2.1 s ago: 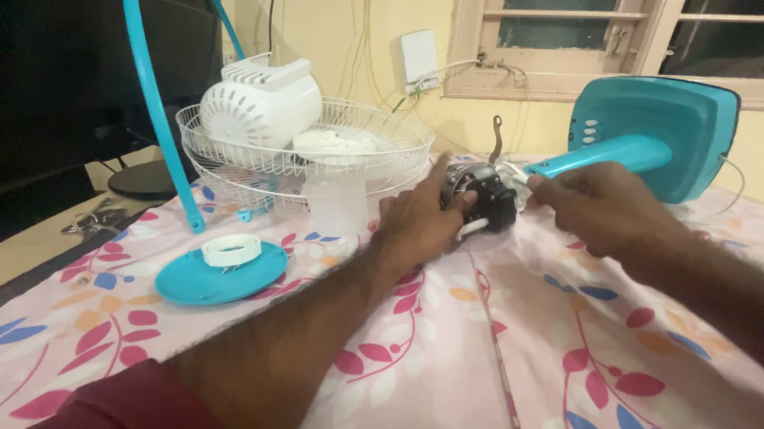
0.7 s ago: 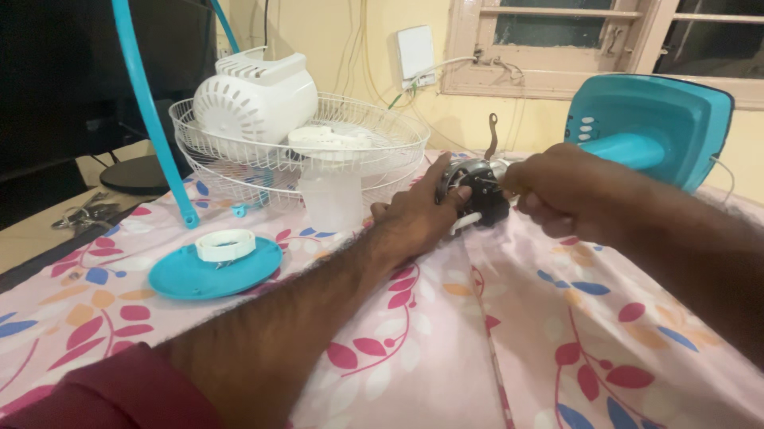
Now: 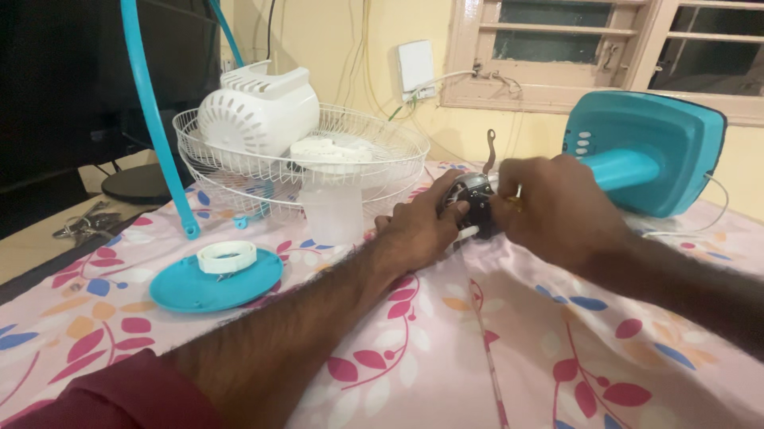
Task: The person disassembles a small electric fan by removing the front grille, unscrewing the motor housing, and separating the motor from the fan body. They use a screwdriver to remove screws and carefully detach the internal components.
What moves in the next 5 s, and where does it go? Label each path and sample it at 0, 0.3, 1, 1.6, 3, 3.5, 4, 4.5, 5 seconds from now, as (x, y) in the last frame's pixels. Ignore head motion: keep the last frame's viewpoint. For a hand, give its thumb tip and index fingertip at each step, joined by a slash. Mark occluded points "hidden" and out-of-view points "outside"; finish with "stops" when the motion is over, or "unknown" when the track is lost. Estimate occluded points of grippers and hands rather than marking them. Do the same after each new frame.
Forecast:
yellow-handled screwdriver: (513, 201) (516, 198) (521, 190) (519, 180) (537, 172) (548, 183) (549, 186) (548, 179) (549, 178)
left hand: (468, 206)/(462, 173) (468, 208)/(463, 173) (465, 206)/(459, 172) (461, 203)/(434, 168) (450, 202)/(428, 169) (449, 202)/(426, 169) (450, 192)/(417, 173) (450, 193)/(423, 186) (452, 193)/(424, 189)
right hand: (496, 202)/(507, 198) (503, 213)/(502, 206) (491, 198)/(511, 206) (514, 190)/(521, 206) (500, 191)/(492, 178) (519, 205)/(504, 202) (513, 214)/(505, 196) (503, 209)/(502, 188) (507, 210)/(503, 193)

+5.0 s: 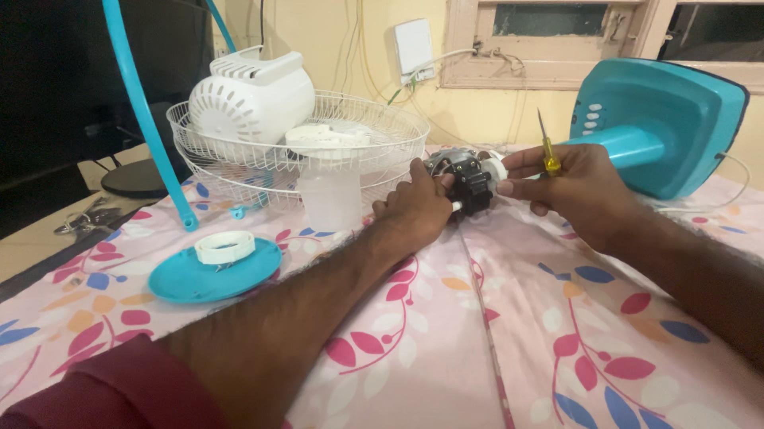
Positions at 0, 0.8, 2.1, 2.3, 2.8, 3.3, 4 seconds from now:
teal fan stand with base: (647, 136) (647, 136) (702, 151) (704, 146) (709, 137) (713, 118) (684, 79)
yellow-handled screwdriver: (549, 156) (574, 142) (606, 211) (603, 213) (599, 212) (623, 178) (643, 142)
left hand: (451, 177)/(423, 175) (501, 215)/(451, 160) (487, 179)/(467, 168) (491, 183)/(468, 178) (487, 166)/(469, 173) (485, 167)/(475, 178) (459, 161)/(468, 184)
right hand: (506, 191)/(502, 174) (527, 168)/(519, 143) (562, 167)/(581, 178) (563, 169)/(580, 184) (554, 170)/(572, 173) (552, 157)/(570, 159) (547, 148)/(617, 98)

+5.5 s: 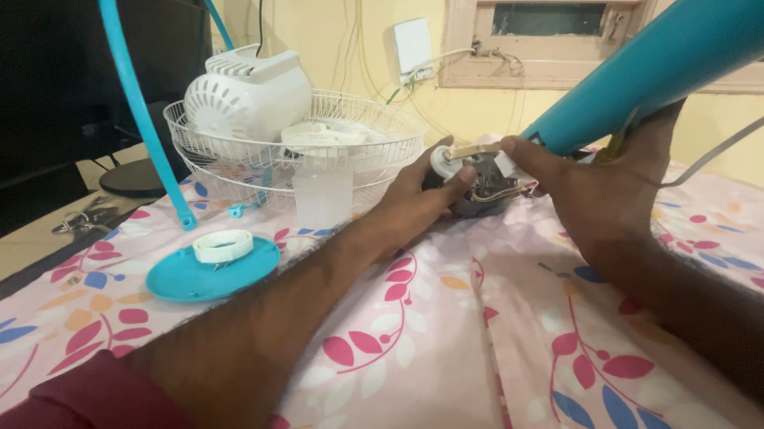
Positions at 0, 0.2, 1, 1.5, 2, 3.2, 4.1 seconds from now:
teal fan stand with base: (663, 62) (658, 61) (652, 71) (649, 75) (659, 75) (695, 184) (695, 184)
yellow-handled screwdriver: (616, 143) (610, 145) (600, 161) (599, 159) (626, 146) (587, 234) (576, 273)
left hand: (475, 173)/(452, 147) (478, 177)/(459, 145) (442, 158)/(460, 172) (445, 182)/(446, 171) (456, 193)/(458, 167) (466, 168)/(441, 142) (462, 174)/(449, 139)
right hand: (523, 150)/(615, 92) (510, 145)/(601, 89) (505, 157)/(592, 102) (504, 157)/(596, 98) (523, 137)/(596, 96) (550, 259)/(580, 237) (481, 167)/(473, 162)

